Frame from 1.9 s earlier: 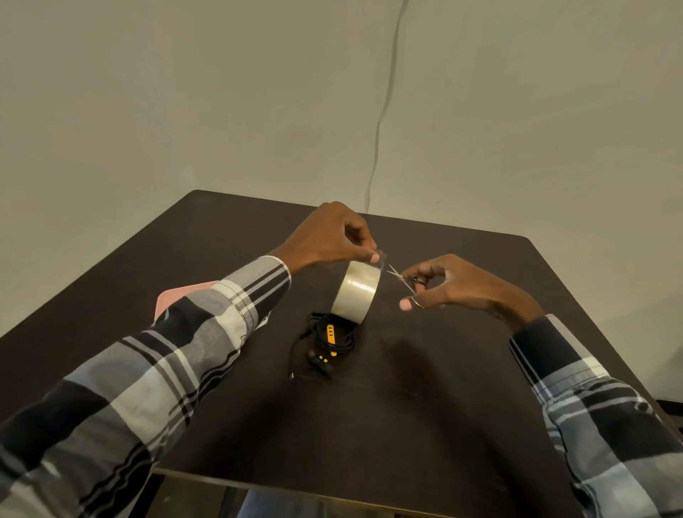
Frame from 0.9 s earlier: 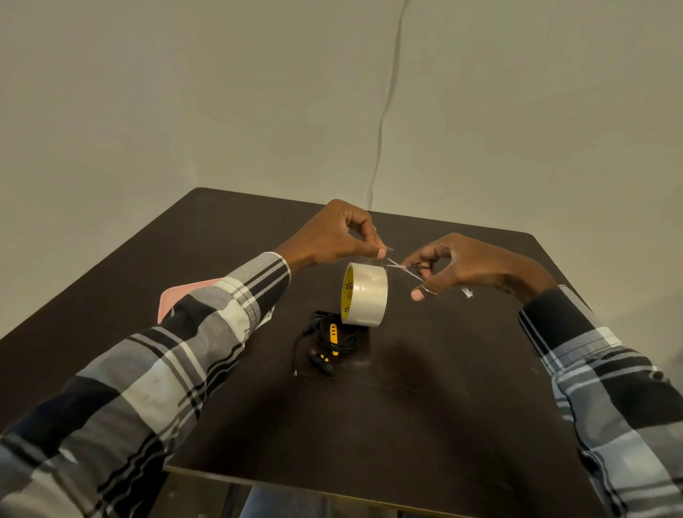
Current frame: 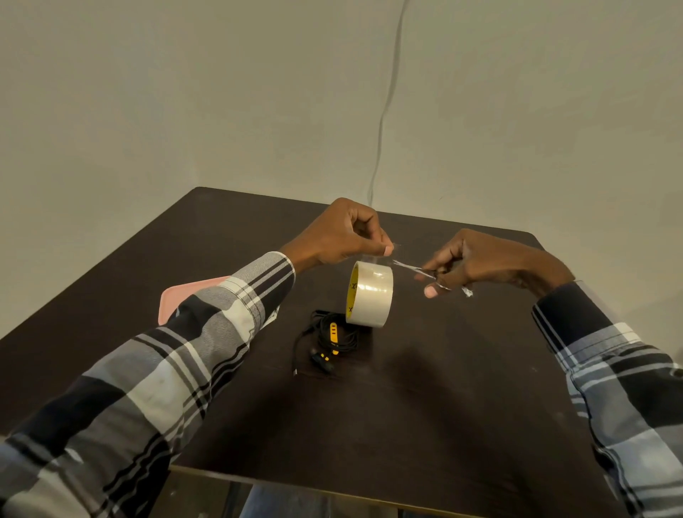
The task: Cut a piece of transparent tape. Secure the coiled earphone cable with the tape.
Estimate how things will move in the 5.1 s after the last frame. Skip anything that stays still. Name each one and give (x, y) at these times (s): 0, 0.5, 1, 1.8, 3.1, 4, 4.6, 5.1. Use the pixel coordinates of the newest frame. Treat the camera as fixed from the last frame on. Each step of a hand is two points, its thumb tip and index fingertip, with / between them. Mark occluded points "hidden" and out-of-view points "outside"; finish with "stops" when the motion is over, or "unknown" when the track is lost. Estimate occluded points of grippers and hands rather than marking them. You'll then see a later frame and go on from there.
small metal scissors: (420, 271) (420, 270) (420, 268) (417, 271) (418, 271) (416, 282) (429, 315) (425, 333)
small piece of transparent tape: hidden hidden hidden hidden (409, 257) (397, 230) (382, 229) (397, 231)
left hand: (383, 250)/(371, 248) (386, 252)/(374, 249) (392, 251)/(379, 248) (395, 257)/(382, 252) (399, 257)/(385, 253) (392, 235)/(380, 234) (384, 233)/(372, 234) (391, 223)/(389, 235)
right hand: (427, 291)/(417, 282) (424, 290)/(414, 280) (424, 286)/(411, 276) (420, 292)/(418, 280) (423, 293)/(418, 269) (431, 317)/(417, 270) (425, 352)/(435, 318) (425, 306)/(423, 318)

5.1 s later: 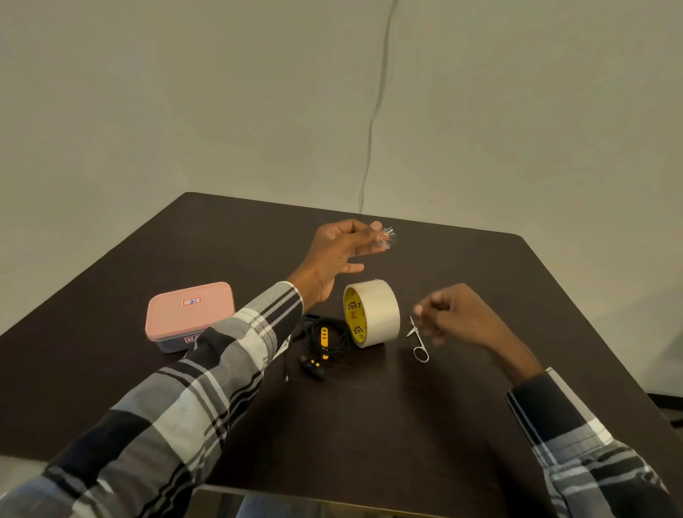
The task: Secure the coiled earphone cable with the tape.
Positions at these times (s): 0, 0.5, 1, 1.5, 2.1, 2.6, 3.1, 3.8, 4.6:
roll of transparent tape: (371, 313) (413, 305) (453, 324) (442, 332) stops
small piece of transparent tape: (387, 236) (380, 233) (400, 258) (396, 256) (365, 268) (357, 292) (344, 291) (348, 226) (374, 216)
coiled black and yellow earphones: (324, 342) (324, 342) (324, 342) (324, 342) (324, 342) (326, 340) (322, 330) (334, 278) (342, 257)
left hand: (382, 228)/(380, 240) (376, 228)/(374, 236) (396, 251)/(395, 260) (390, 252)/(390, 260) (342, 279)/(335, 265) (332, 320)/(334, 308) (325, 304)/(324, 307) (336, 251)/(345, 245) (346, 233)/(358, 227)
right hand: (417, 310)/(415, 322) (411, 319)/(421, 315) (444, 312)/(450, 301) (400, 253)/(400, 260) (371, 258)/(373, 266) (353, 315)/(366, 294) (329, 318)/(351, 290) (339, 264)/(360, 224) (364, 250)/(384, 215)

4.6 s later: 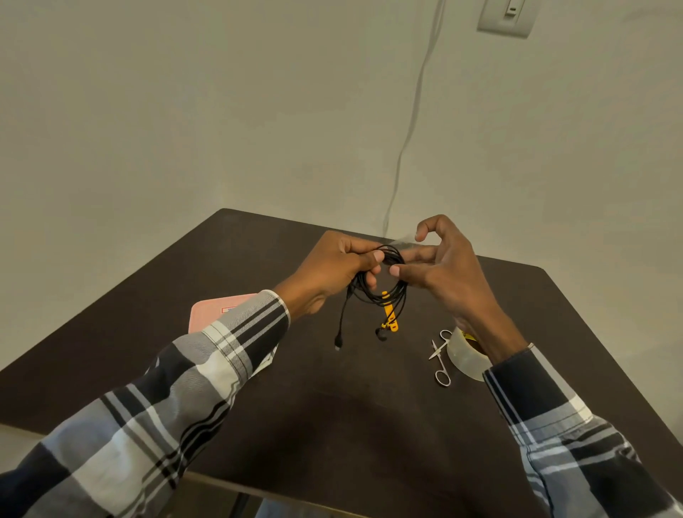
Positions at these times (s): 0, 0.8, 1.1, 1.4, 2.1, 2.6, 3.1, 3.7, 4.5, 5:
small piece of transparent tape: (406, 241) (403, 247) (401, 248) (402, 249) (406, 250) (399, 248) (398, 248) (392, 249) (395, 250) (395, 255)
coiled black and yellow earphones: (378, 278) (385, 284) (376, 273) (378, 277) (392, 285) (389, 289) (387, 291) (389, 286) (394, 280) (393, 282)
left hand: (378, 256)/(389, 251) (384, 253)/(388, 254) (376, 244)/(381, 244) (379, 245)/(383, 245) (396, 254)/(397, 255) (390, 255)/(383, 246) stops
right hand: (394, 272)/(415, 241) (400, 281)/(417, 256) (401, 263)/(413, 251) (400, 259)/(411, 250) (402, 265)/(414, 243) (397, 269)/(399, 262) (392, 271)/(404, 257) (399, 262)/(427, 256) (403, 254)/(396, 240) (404, 260)/(392, 259)

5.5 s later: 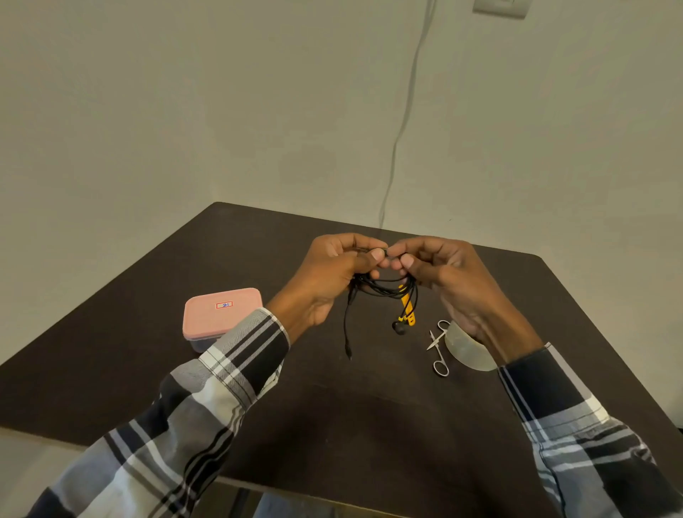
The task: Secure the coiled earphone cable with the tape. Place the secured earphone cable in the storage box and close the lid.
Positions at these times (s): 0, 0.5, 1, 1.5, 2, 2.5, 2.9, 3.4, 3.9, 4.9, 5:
small piece of transparent tape: (385, 252) (390, 253) (391, 255) (392, 257) (392, 258) (380, 243) (338, 234) (253, 269) (251, 300) (268, 285) (260, 283)
coiled black and yellow earphones: (385, 281) (390, 280) (394, 293) (395, 290) (392, 289) (377, 272) (341, 267) (264, 295) (268, 316) (281, 304) (274, 302)
pink box lid: (222, 312) (222, 312) (222, 312) (222, 312) (222, 312) (222, 312) (222, 312) (222, 312) (221, 312) (199, 278) (185, 290)
left hand: (380, 255)/(384, 250) (383, 258)/(386, 255) (398, 268)/(396, 264) (392, 263)/(387, 259) (389, 260)/(391, 256) (372, 247)/(376, 238) (332, 242)/(331, 232) (240, 275)/(243, 275) (231, 344)/(221, 285) (211, 295)/(191, 266) (200, 305)/(174, 278)
right hand: (401, 263)/(391, 254) (400, 257)/(399, 250) (400, 256)/(400, 257) (399, 258)/(402, 241) (396, 265)/(391, 257) (396, 262)/(388, 252) (362, 255)/(341, 268) (276, 277)/(274, 287) (277, 301)/(274, 310) (293, 289)/(289, 296) (285, 285)/(282, 294)

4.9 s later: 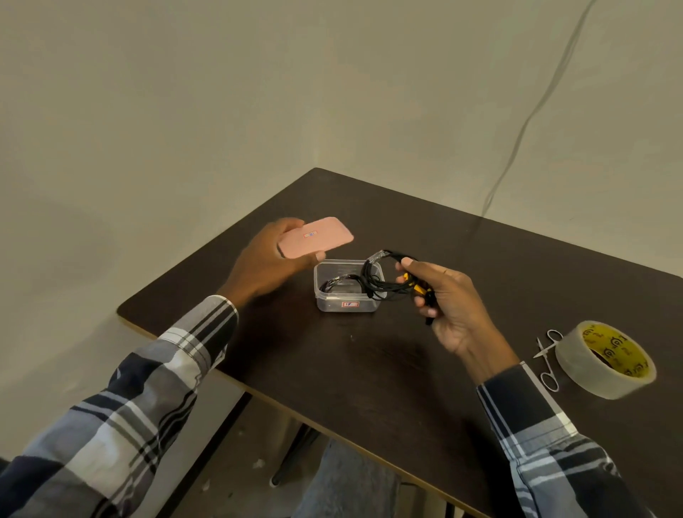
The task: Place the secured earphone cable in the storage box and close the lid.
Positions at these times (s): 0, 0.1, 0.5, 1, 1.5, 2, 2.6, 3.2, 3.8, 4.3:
small piece of transparent tape: (377, 255) (370, 253) (346, 228) (328, 223) (353, 243) (353, 265) hidden hidden hidden hidden
coiled black and yellow earphones: (388, 277) (382, 274) (358, 247) (336, 247) (355, 266) (354, 279) (351, 283) (351, 283) (351, 283) hidden
pink box lid: (315, 237) (296, 247) (260, 268) (260, 268) (260, 268) (260, 268) (260, 268) (285, 264) (307, 232) (355, 271)
left hand: (323, 255)/(303, 225) (307, 263)/(285, 234) (308, 224)/(303, 228) (325, 234)/(324, 240) (335, 244)/(338, 255) (334, 265)/(334, 267) (332, 249)/(332, 255) (298, 289)/(286, 250) (319, 252)/(290, 234) (359, 290)/(343, 263)
right hand: (402, 264)/(396, 270) (395, 259)/(388, 267) (370, 233)/(365, 242) (349, 239)/(344, 249) (375, 251)/(375, 248) (370, 265)/(366, 262) (364, 245)/(370, 250) (316, 251)/(321, 259) (338, 220)/(335, 221) (387, 264)/(382, 263)

